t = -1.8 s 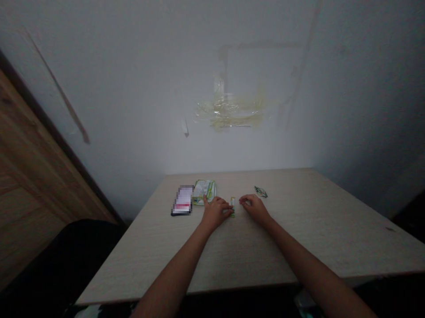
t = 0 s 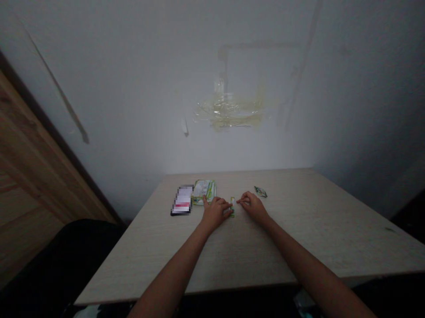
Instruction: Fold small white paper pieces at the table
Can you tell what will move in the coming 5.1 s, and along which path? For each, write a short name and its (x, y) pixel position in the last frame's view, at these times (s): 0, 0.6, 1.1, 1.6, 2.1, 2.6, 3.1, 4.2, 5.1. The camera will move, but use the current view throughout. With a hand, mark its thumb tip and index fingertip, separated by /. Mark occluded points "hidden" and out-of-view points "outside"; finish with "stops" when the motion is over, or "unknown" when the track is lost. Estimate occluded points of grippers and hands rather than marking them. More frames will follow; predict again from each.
right hand: (242, 202)/(242, 200) (240, 205)/(240, 202) (239, 204)/(239, 202) (240, 201)/(239, 198) (240, 201)/(242, 198) (237, 204)/(239, 200) (236, 206)/(238, 203) (236, 215)/(239, 209) (238, 211)/(240, 206)

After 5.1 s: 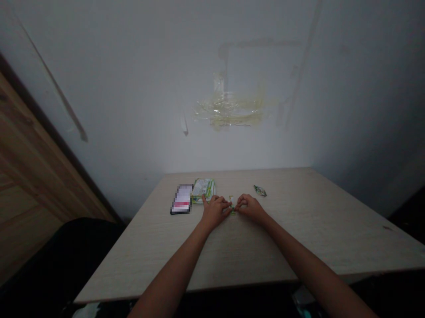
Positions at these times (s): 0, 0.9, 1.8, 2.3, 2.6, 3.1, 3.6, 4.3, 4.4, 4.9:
right hand: (237, 210)/(239, 205) (236, 203)/(239, 200) (237, 201)/(239, 198) (237, 199)/(239, 197) (238, 198)/(240, 197) (237, 203)/(239, 200) (236, 201)/(238, 199) (239, 200)/(237, 196) (239, 200)/(236, 196) (239, 200)/(236, 199)

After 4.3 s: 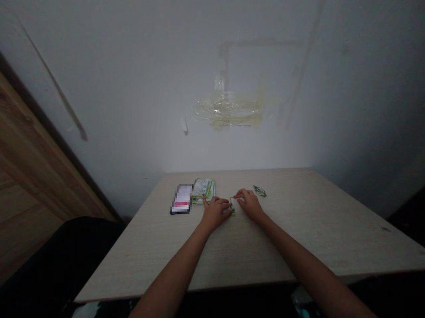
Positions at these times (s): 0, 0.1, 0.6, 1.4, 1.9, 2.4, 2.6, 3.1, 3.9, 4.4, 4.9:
right hand: (239, 199)/(236, 196) (238, 200)/(236, 196) (239, 200)/(236, 199) (240, 206)/(236, 206) (240, 212)/(237, 212) (240, 214)/(237, 214) (239, 212)/(236, 210) (238, 210)/(237, 207) stops

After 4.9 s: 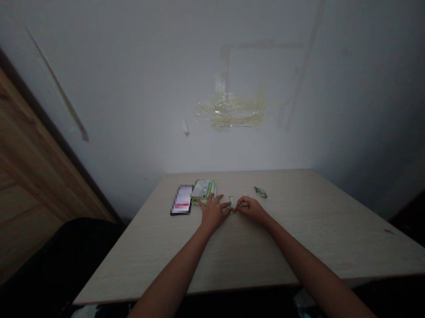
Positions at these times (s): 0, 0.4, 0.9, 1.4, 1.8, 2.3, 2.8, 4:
right hand: (240, 210)/(238, 207) (239, 207)/(238, 205) (238, 202)/(237, 200) (239, 203)/(239, 202) (240, 201)/(239, 199) (240, 199)/(238, 198) (238, 203)/(239, 199) (237, 214)/(238, 210)

